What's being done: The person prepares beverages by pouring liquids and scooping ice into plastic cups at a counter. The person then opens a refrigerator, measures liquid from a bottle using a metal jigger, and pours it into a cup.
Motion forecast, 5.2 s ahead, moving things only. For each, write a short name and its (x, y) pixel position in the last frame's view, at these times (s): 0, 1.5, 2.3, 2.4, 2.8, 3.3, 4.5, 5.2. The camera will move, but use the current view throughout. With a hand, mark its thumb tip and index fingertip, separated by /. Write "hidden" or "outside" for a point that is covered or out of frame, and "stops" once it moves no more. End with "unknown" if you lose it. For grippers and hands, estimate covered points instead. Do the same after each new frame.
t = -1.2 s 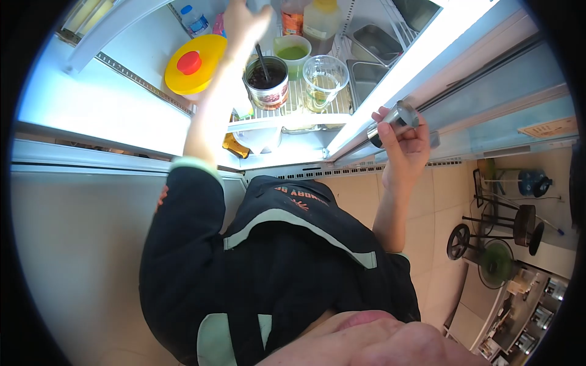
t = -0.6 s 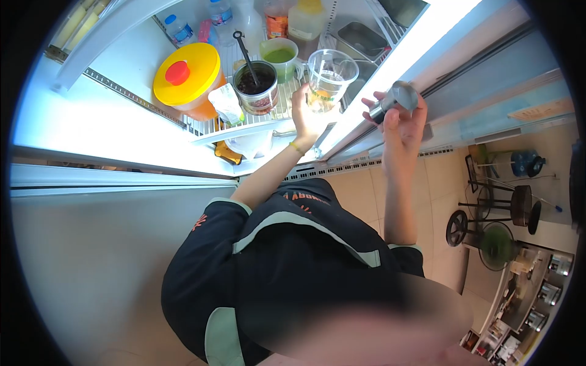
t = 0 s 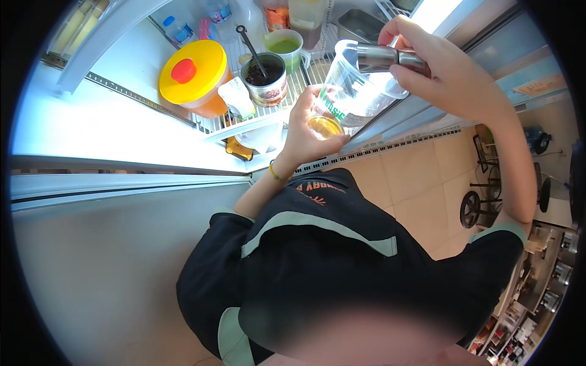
clear plastic cup with green logo: (346, 93) (281, 84) (258, 73) (241, 70) (196, 89) (169, 97) (182, 72) (206, 55)
metal jigger: (392, 60) (320, 84) (313, 60) (317, 58) (308, 91) stops
left hand: (345, 136)/(333, 91) (281, 101)/(249, 73) (267, 103)/(234, 79) (265, 101)/(227, 80) (249, 106)/(203, 89) (220, 111)/(171, 103) (221, 102)/(198, 81) (237, 89)/(229, 65)
right hand: (393, 71)/(386, 52) (335, 66)/(314, 52) (325, 75)/(313, 48) (314, 76)/(314, 56) (301, 100)/(311, 87) (230, 61)/(222, 41) outside (353, 86)/(394, 88)

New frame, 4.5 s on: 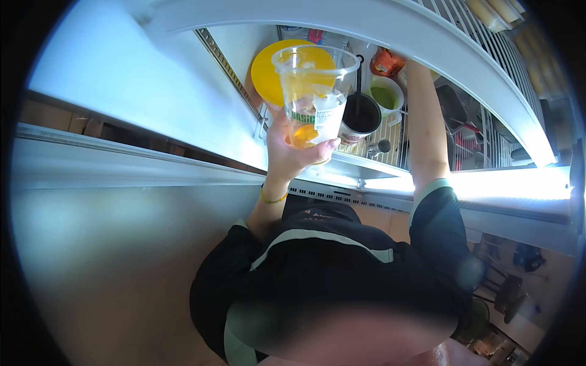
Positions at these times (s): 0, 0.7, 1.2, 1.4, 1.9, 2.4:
clear plastic cup with green logo: (314, 94) (357, 106) (400, 204) (412, 248) (445, 242) (457, 202)
steel refrigerator door: (504, 222) (504, 222) (512, 235) (493, 295) stops
left hand: (330, 145)/(314, 104) (361, 154)/(358, 115) (399, 246)/(397, 200) (401, 283)/(414, 241) (429, 266)/(445, 237) (452, 227)/(452, 201)
right hand: (374, 13)/(390, 1) (438, 198)/(463, 219) (428, 234)/(432, 235) (416, 290)/(425, 286) (434, 314)/(433, 308) (489, 185)/(489, 185)

